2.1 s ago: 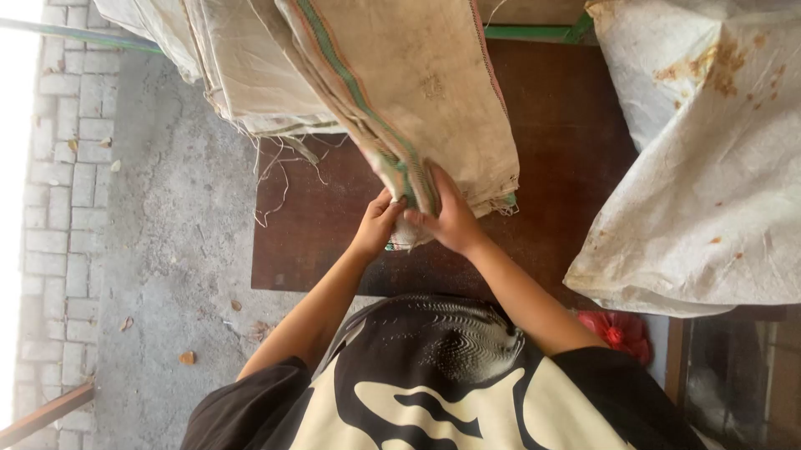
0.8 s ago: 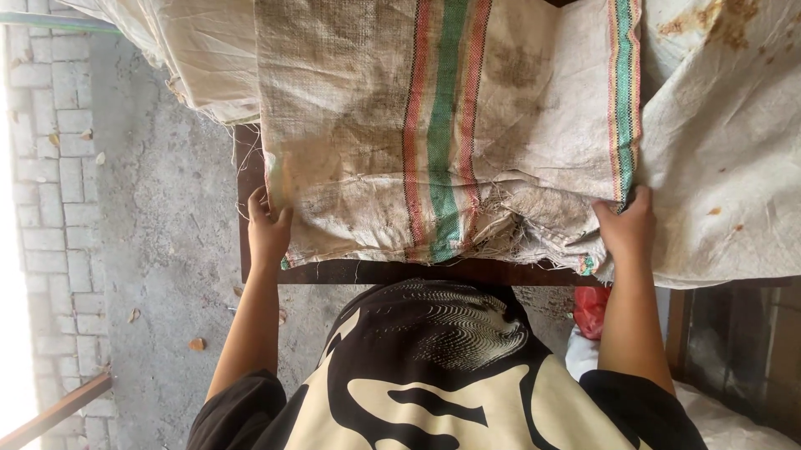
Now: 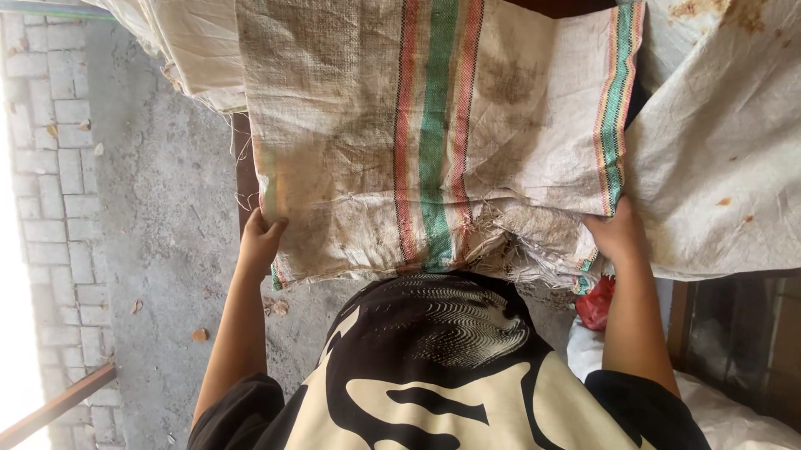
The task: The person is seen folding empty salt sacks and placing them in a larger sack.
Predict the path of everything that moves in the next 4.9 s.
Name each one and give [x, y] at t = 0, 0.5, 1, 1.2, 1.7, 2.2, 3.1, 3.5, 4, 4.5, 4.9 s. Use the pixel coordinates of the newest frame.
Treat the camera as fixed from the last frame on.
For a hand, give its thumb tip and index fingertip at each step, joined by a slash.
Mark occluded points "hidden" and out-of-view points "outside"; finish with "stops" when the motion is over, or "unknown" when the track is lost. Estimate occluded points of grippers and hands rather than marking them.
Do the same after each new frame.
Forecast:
woven sack with green and red stripes: [438, 138] [440, 134] [438, 128] [437, 119] [467, 117] [413, 114] [430, 90] [433, 133] [447, 134] [445, 173] [469, 172]
left hand: [284, 218]/[281, 208] [288, 191]/[271, 170] [284, 129]/[287, 128] [272, 119]/[277, 117] [326, 125]/[315, 98] [350, 120]/[348, 124] [358, 139]/[336, 103] [405, 227]/[400, 232] [319, 121]/[290, 108] [325, 215]/[321, 215] [364, 213]/[337, 165]
right hand: [585, 219]/[608, 202] [588, 193]/[598, 164] [579, 142]/[582, 132] [625, 132]/[622, 120] [601, 132]/[605, 97] [348, 178]/[347, 137] [531, 65]/[533, 46] [558, 20]/outside [519, 216]/[553, 199] [555, 199]/[568, 185] [527, 211]/[544, 179]

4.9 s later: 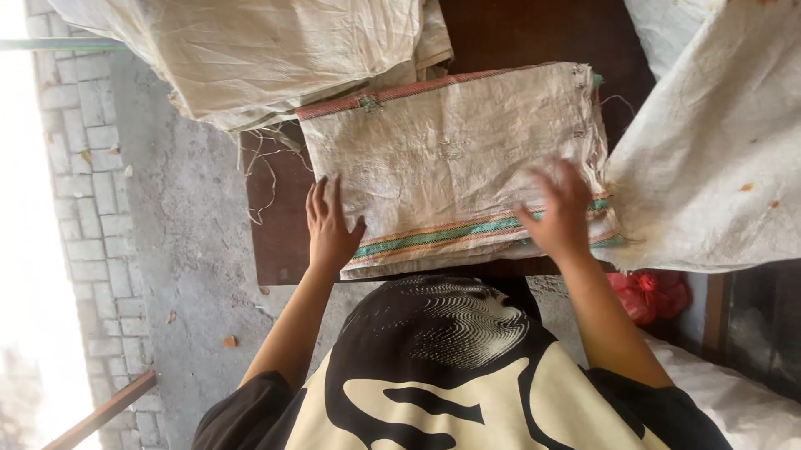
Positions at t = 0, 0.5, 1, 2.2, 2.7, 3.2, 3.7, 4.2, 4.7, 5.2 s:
woven sack with green and red stripes: [457, 169] [452, 178] [456, 180] [461, 185] [457, 174] [447, 179] [445, 195] [446, 202] [458, 209] [473, 205]
left hand: [360, 219]/[328, 175] [391, 237]/[360, 167] [394, 239]/[365, 169] [399, 237]/[371, 169] [392, 235]/[366, 164] [384, 239]/[360, 194] [354, 261]/[328, 238] [353, 254]/[345, 242] [387, 260]/[381, 239] [430, 262]/[432, 244]
right hand: [519, 203]/[532, 168] [474, 205]/[485, 183] [430, 144]/[437, 103] [560, 95]/[567, 77] [445, 221]/[446, 179] [495, 250]/[509, 211] [513, 289]/[507, 228] [514, 275]/[504, 231] [507, 287]/[499, 240] [494, 287]/[488, 235]

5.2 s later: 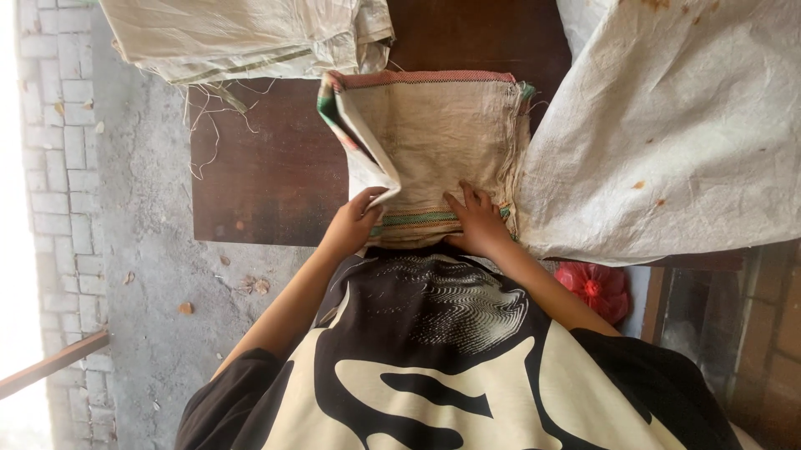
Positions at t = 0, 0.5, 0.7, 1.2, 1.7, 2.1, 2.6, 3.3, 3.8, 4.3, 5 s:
woven sack with green and red stripes: [432, 156] [436, 151] [444, 148] [444, 138] [443, 135] [447, 141] [440, 148] [441, 153] [440, 153] [440, 151] [440, 89]
left hand: [382, 207]/[386, 191] [432, 211]/[440, 189] [416, 190]/[421, 173] [396, 175]/[379, 164] [398, 180]/[370, 134] [419, 215]/[422, 160] [401, 192]/[417, 159] [425, 169]/[417, 112] [435, 110]/[402, 75] [373, 138]/[390, 112] [373, 145]/[392, 111]
right hand: [446, 245]/[445, 192] [445, 182]/[445, 177] [470, 174]/[471, 171] [478, 148]/[495, 133] [476, 152]/[492, 131] [457, 198]/[456, 148] [443, 225]/[449, 152] [444, 229]/[451, 157] [442, 230]/[451, 160] [441, 228]/[449, 159] [442, 165]/[449, 92]

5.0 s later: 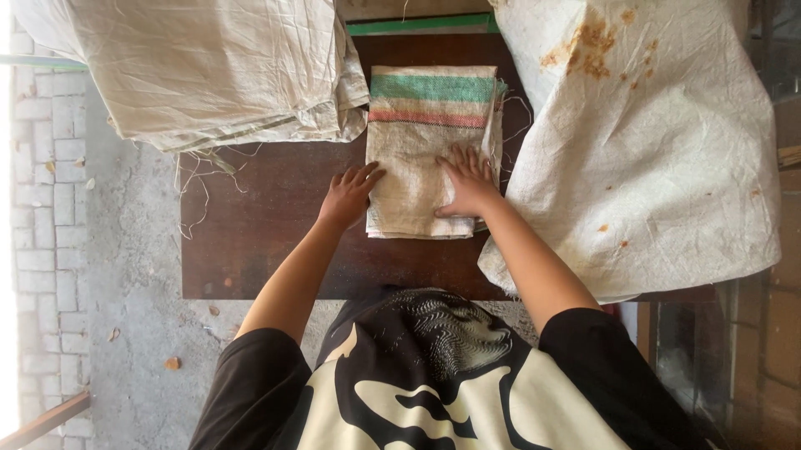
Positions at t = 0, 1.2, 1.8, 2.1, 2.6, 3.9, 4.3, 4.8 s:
woven sack with green and red stripes: [429, 150] [427, 160] [425, 159] [431, 156] [438, 151] [440, 144] [441, 166] [439, 163]
left hand: [370, 201]/[386, 170] [362, 189]/[377, 170] [365, 183]/[375, 171] [371, 180]/[378, 172] [370, 165]/[366, 164] [385, 196]/[361, 156] [384, 191]/[373, 187] [380, 183]/[374, 189]
right hand: [434, 218]/[438, 152] [468, 199]/[448, 181] [476, 198]/[452, 180] [479, 202]/[456, 184] [494, 199]/[485, 186] [479, 174]/[481, 163] [482, 177]/[489, 180] [446, 208]/[491, 175]

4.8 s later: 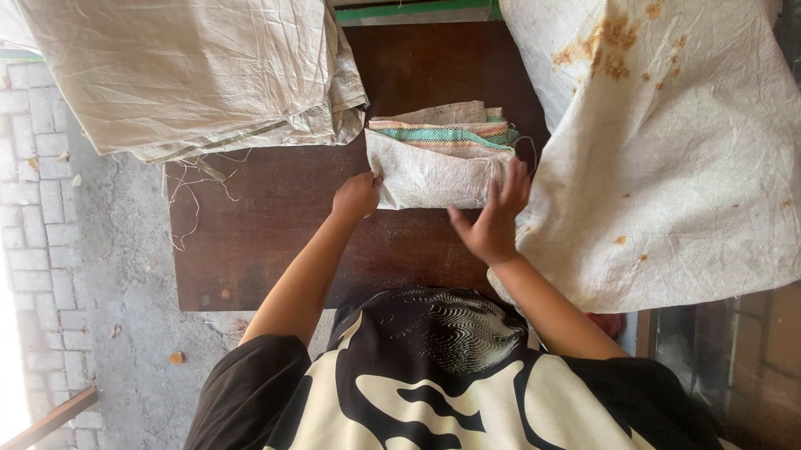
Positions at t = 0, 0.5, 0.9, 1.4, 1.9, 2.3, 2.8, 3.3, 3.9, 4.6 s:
woven sack with green and red stripes: [441, 159] [443, 158] [443, 155] [439, 151] [443, 149] [442, 147] [439, 149] [441, 150] [441, 153] [435, 182]
left hand: [380, 178]/[374, 184] [383, 178]/[375, 184] [387, 171]/[367, 139] [416, 198]/[399, 131] [414, 181]/[400, 128] [417, 179]/[400, 127] [415, 183]/[398, 128] [417, 184]/[399, 130] [415, 186]/[399, 131] [403, 179]/[410, 145]
right hand: [449, 208]/[496, 176] [417, 216]/[413, 148] [413, 204]/[410, 148] [432, 200]/[408, 141] [421, 206]/[415, 161] [438, 227]/[439, 180] [453, 213]/[457, 174] [446, 176]/[460, 148] [429, 184]/[419, 111] [415, 195]/[446, 152]

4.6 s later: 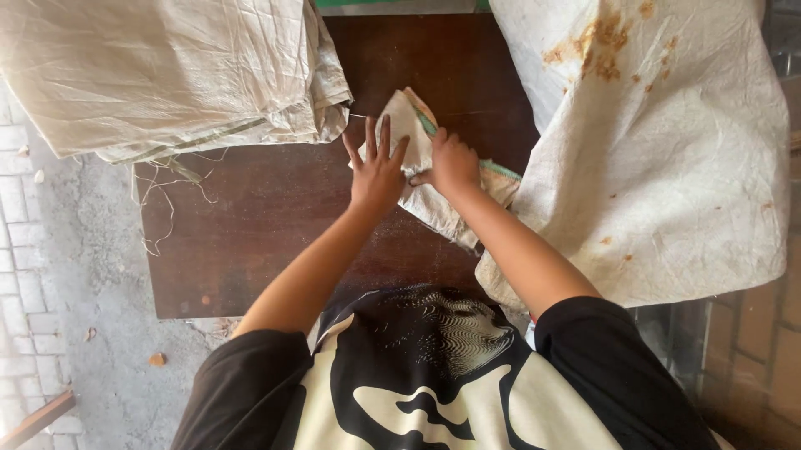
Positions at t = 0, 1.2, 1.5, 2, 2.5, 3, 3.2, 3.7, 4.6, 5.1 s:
woven sack with green and red stripes: [432, 172] [435, 152] [429, 157] [434, 154] [438, 159] [430, 184] [430, 190] [535, 209] [601, 331] [611, 266]
large white sack with rust stains: [651, 150] [651, 150] [651, 150] [651, 150] [651, 150] [651, 150] [651, 150] [651, 150] [625, 164] [617, 147]
left hand: [399, 169]/[405, 134] [392, 173]/[398, 173] [388, 172]/[391, 167] [396, 153]/[388, 158] [400, 148]/[388, 160] [400, 151]/[384, 158] [402, 155]/[386, 143] [441, 177]/[449, 171] [596, 234]/[603, 203] [636, 285]/[693, 248]
right hand: [411, 187]/[443, 141] [482, 193]/[499, 137] [452, 224]/[470, 136] [458, 173]/[477, 142] [411, 199]/[418, 115] [404, 198]/[431, 151] [405, 197]/[430, 164] [549, 207]/[559, 172] [618, 327]/[618, 306] [607, 207]/[613, 186]

